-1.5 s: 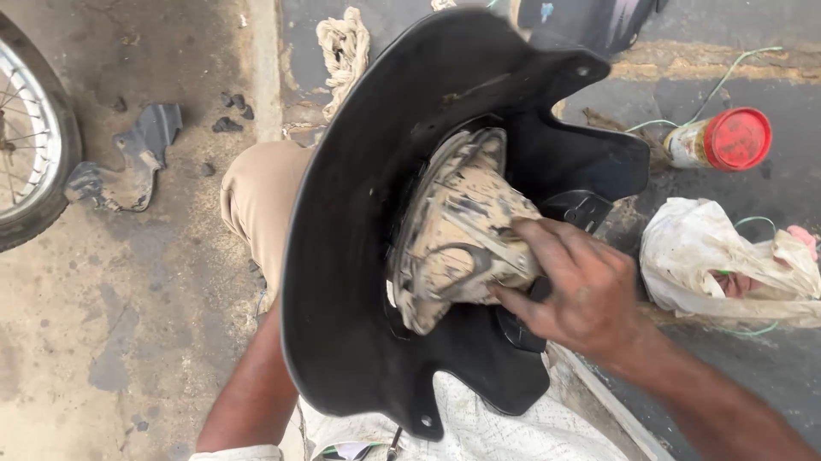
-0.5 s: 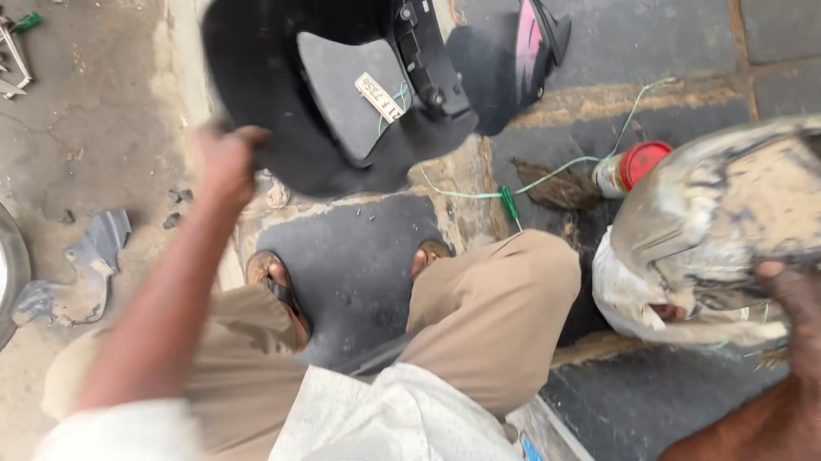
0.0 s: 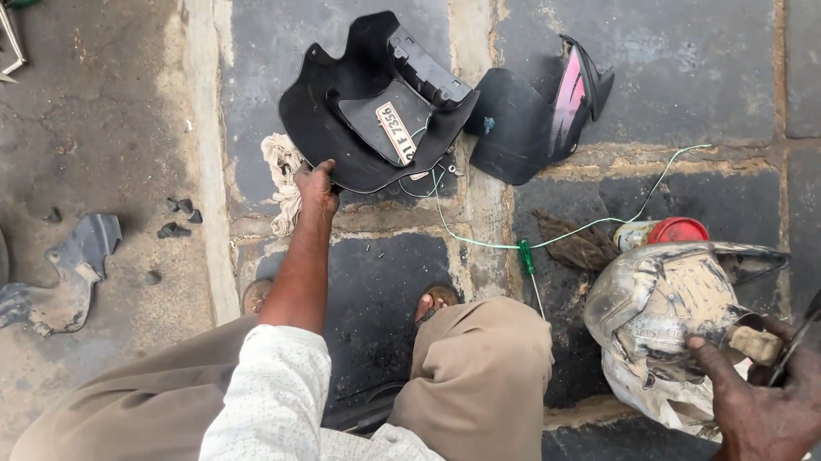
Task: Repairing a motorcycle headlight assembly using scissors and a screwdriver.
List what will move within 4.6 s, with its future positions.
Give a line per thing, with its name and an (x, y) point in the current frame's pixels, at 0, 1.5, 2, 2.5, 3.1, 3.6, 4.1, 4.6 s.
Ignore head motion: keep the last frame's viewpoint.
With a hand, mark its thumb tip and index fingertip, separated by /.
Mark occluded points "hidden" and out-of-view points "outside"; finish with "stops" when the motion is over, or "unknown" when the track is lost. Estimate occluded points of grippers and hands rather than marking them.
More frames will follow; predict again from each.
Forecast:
black plastic headlight cowl: (353, 102) (340, 244) hidden hidden hidden hidden hidden hidden
dusty headlight assembly: (673, 307) (351, 383) (357, 375) (335, 401) (343, 437) (353, 433) (346, 439) (347, 429)
black-handled scissors: (798, 336) outside outside outside outside outside outside outside
left hand: (331, 163)/(322, 150) (298, 361)/(350, 311) (298, 349)/(346, 309) (279, 388)/(319, 332) (305, 441)/(311, 370) (304, 448)/(317, 369) (302, 447)/(319, 368) (297, 431)/(321, 369)
right hand: (698, 349)/(755, 337) outside outside outside outside outside outside outside

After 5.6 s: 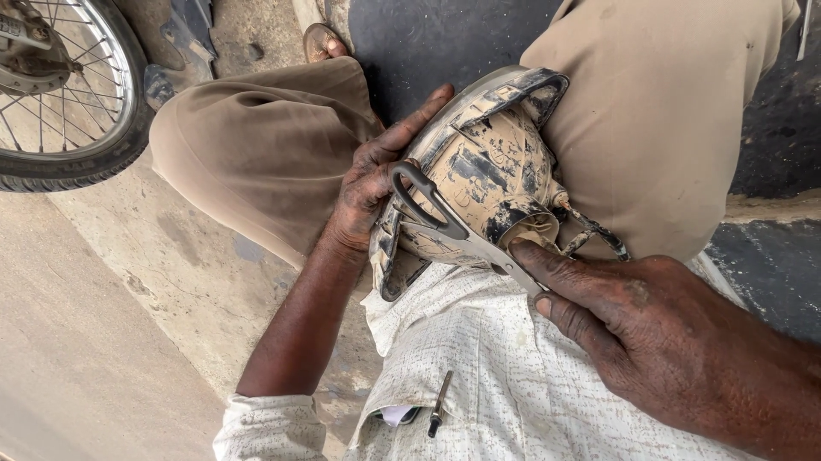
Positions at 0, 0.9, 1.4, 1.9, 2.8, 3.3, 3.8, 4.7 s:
dusty headlight assembly: (475, 177) (466, 173) (479, 186) (478, 191) (486, 191) (494, 195) (487, 199) (485, 198)
black-handled scissors: (500, 259) (532, 271) (534, 288) (489, 290) (520, 280) (524, 280) (530, 293) (495, 292)
left hand: (404, 173)/(441, 103) (388, 174)/(446, 104) (425, 150)/(468, 100) (425, 139)/(472, 102) (440, 141)/(480, 97) (450, 142)/(489, 101) (442, 145)/(489, 101) (438, 151)/(482, 107)
right hand: (540, 319)/(515, 266) (567, 347)/(553, 291) (578, 357)/(564, 296) (569, 362)/(531, 310) (555, 346)/(538, 279) (603, 340)/(541, 292) (597, 358)/(538, 282) (533, 362)/(498, 294)

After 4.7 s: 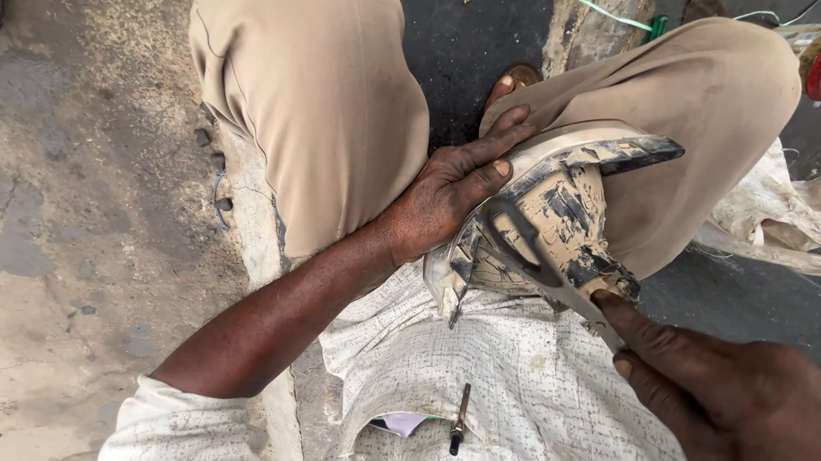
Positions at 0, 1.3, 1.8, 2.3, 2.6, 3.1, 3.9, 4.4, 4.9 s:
dusty headlight assembly: (541, 215) (521, 193) (532, 207) (542, 213) (552, 206) (566, 161) (569, 159) (565, 159) (564, 166)
black-handled scissors: (584, 307) (562, 277) (571, 284) (544, 309) (587, 294) (610, 237) (591, 266) (572, 290) (597, 301)
left hand: (511, 164)/(532, 126) (478, 156)/(488, 120) (485, 153)/(497, 125) (500, 153)/(507, 126) (502, 156)/(513, 122) (526, 108)/(530, 69) (511, 116)/(510, 75) (492, 126)/(505, 87) (490, 130)/(506, 90)
right hand: (628, 369)/(607, 309) (622, 367)/(601, 296) (615, 360)/(587, 301) (631, 389)/(586, 334) (623, 354)/(614, 311) (647, 306)/(638, 245) (639, 329)/(613, 278) (662, 339)/(613, 314) (656, 327)/(649, 281)

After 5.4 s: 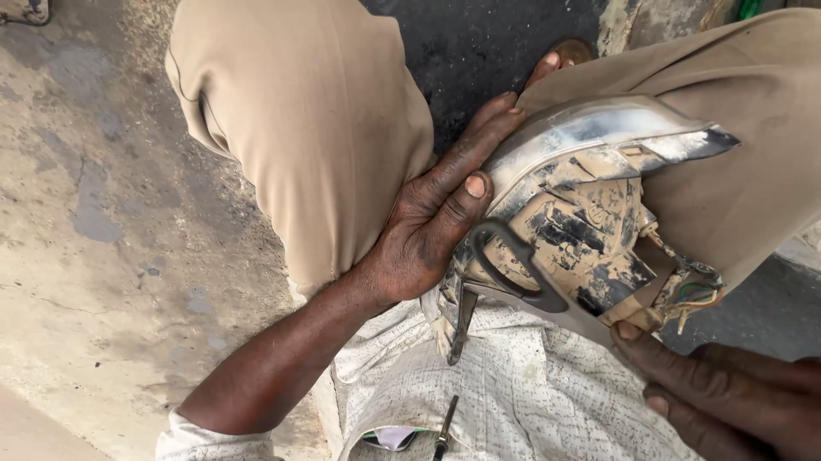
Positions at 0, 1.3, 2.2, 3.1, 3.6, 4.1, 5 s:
dusty headlight assembly: (564, 224) (563, 236) (563, 244) (570, 235) (558, 236) (573, 236) (555, 226)
black-handled scissors: (603, 333) hidden (614, 352) hidden hidden (642, 353) (599, 321)
left hand: (480, 178)/(506, 122) (486, 190)/(514, 131) (485, 199)/(515, 134) (492, 188)/(521, 127) (489, 189)/(517, 122) (498, 185)/(526, 121) (490, 178)/(519, 115)

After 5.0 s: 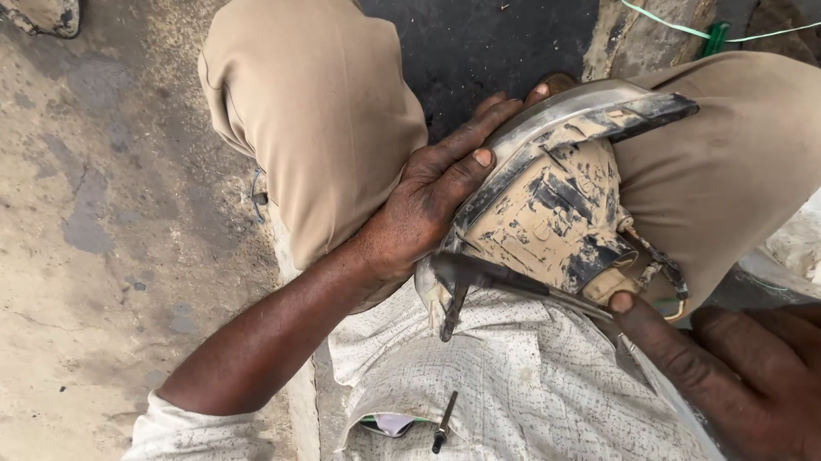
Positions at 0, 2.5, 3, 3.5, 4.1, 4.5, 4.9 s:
black-handled scissors: (588, 307) hidden hidden (693, 422) (665, 365) (655, 353) (638, 332)

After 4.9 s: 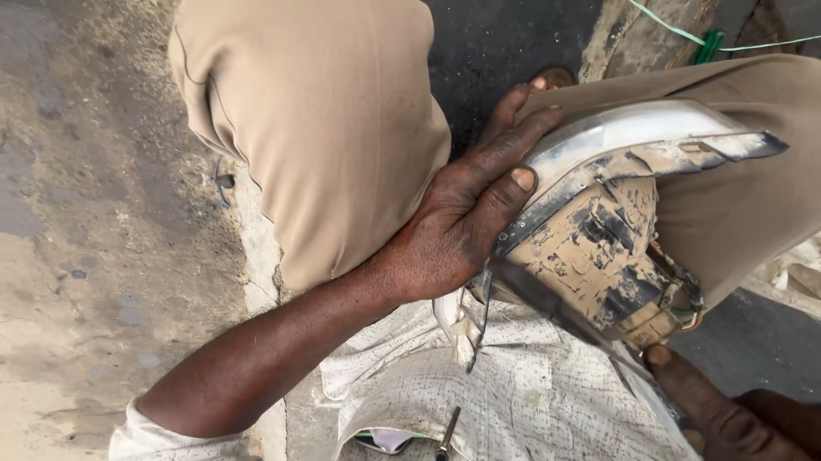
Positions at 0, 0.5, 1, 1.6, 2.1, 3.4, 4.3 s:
dusty headlight assembly: (584, 230) (560, 207) (585, 250) (598, 232) (598, 308) (563, 271) (560, 265)
black-handled scissors: (630, 336) (623, 309) (603, 285) (625, 277) (683, 295) (660, 238) (657, 209)
left hand: (523, 175)/(543, 118) (507, 181)/(503, 123) (510, 297)/(532, 149) (496, 279)/(518, 224) (523, 274)/(564, 200) (518, 206)/(549, 152) (516, 200)/(545, 149)

